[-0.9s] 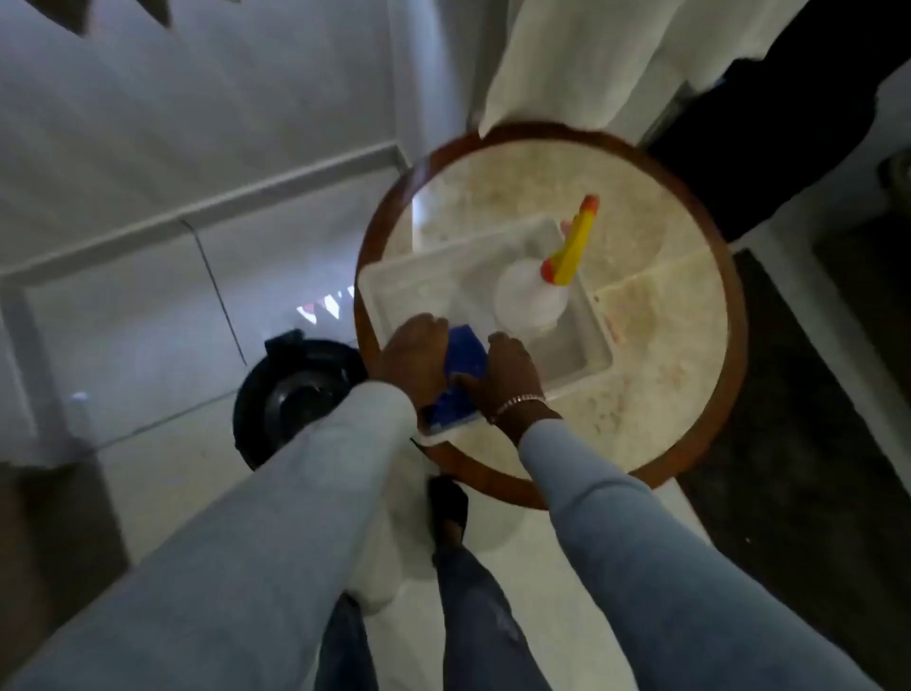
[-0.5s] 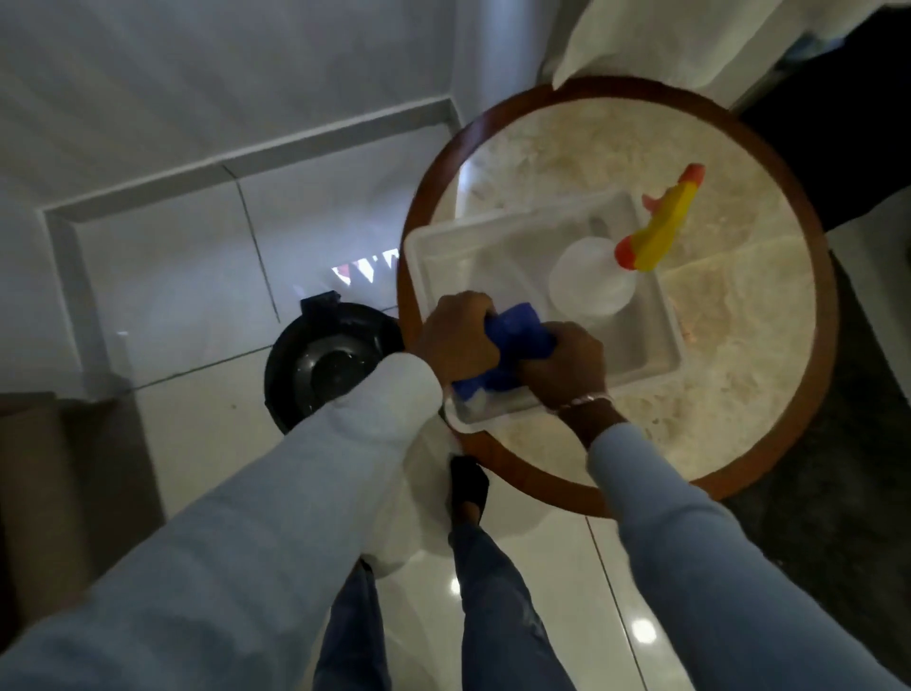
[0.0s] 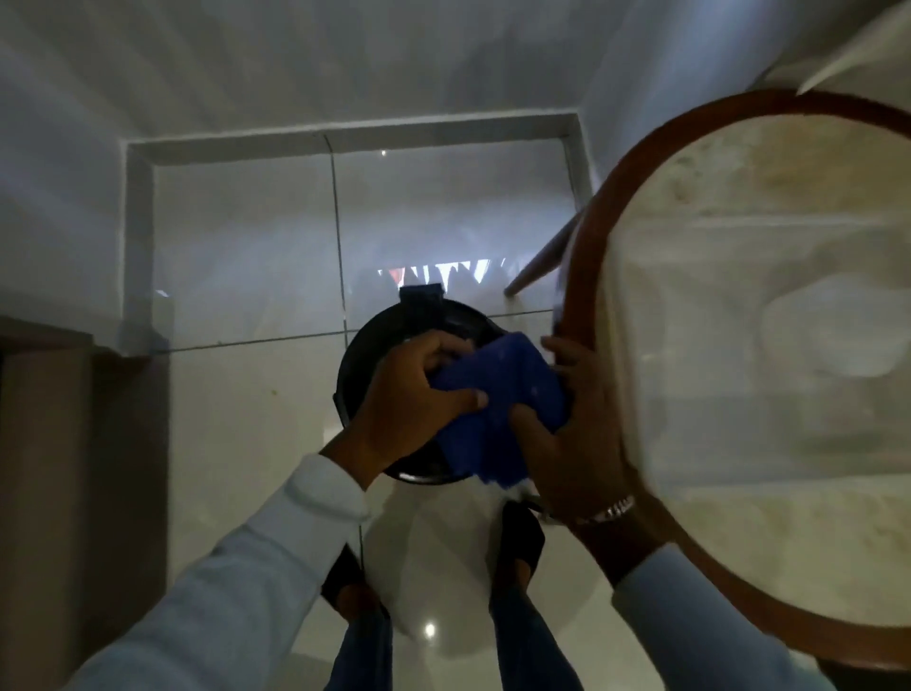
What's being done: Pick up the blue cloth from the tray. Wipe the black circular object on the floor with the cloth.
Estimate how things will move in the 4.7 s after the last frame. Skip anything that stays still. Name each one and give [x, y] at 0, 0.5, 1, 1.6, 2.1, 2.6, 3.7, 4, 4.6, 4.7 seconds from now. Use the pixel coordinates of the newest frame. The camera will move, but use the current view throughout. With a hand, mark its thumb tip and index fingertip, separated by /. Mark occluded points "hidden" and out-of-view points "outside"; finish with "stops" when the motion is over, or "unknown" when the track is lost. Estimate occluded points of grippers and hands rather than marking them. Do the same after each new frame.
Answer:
blue cloth: [498, 402] [442, 382] [444, 370] [434, 387] [441, 411] [437, 416] [402, 420] [376, 366] [388, 363] [385, 350]
left hand: [481, 395]/[473, 354] [408, 443]/[393, 334] [403, 444]/[402, 335] [404, 442]/[403, 336] [404, 442]/[403, 337] [404, 442]/[404, 338] [432, 437]/[422, 392] [380, 363]/[354, 340] [411, 370]/[397, 326] [412, 347]/[385, 311]
right hand: [518, 403]/[537, 347] [439, 369]/[471, 336] [417, 375]/[459, 334] [399, 400]/[423, 357] [407, 431]/[424, 386] [406, 438]/[418, 392] [452, 355]/[451, 325] [452, 354]/[452, 322] stops

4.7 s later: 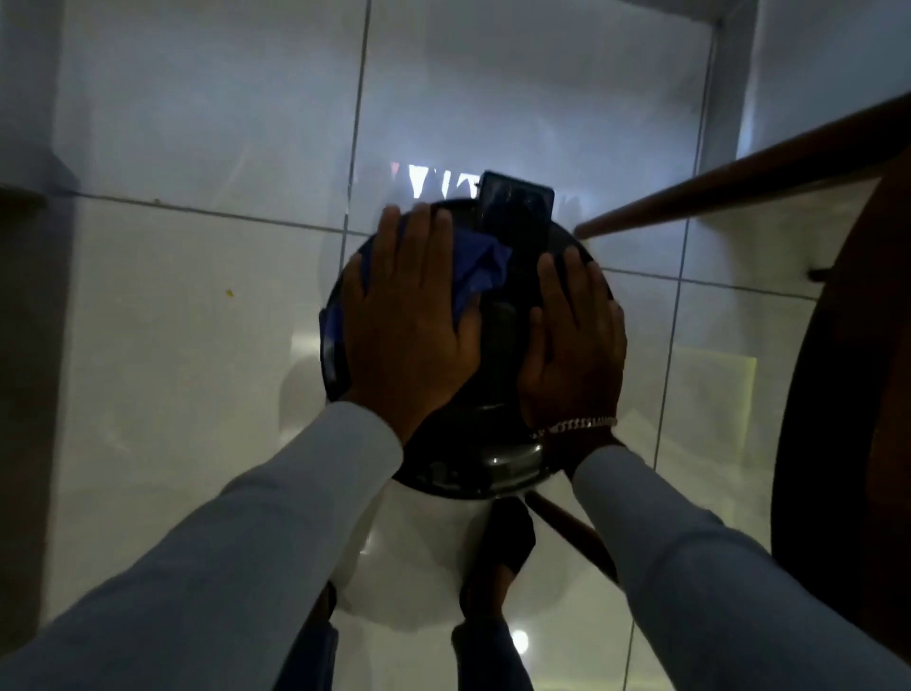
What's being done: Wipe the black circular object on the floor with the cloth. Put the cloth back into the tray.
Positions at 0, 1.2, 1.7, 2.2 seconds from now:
blue cloth: [424, 285] [502, 460] [515, 495] [441, 627]
left hand: [473, 292]/[440, 215] [461, 348]/[467, 267] [469, 358]/[476, 281] [535, 430]/[541, 471]
right hand: [537, 311]/[552, 255] [412, 498]/[453, 428] [492, 483]/[551, 465] [383, 592]/[512, 526]

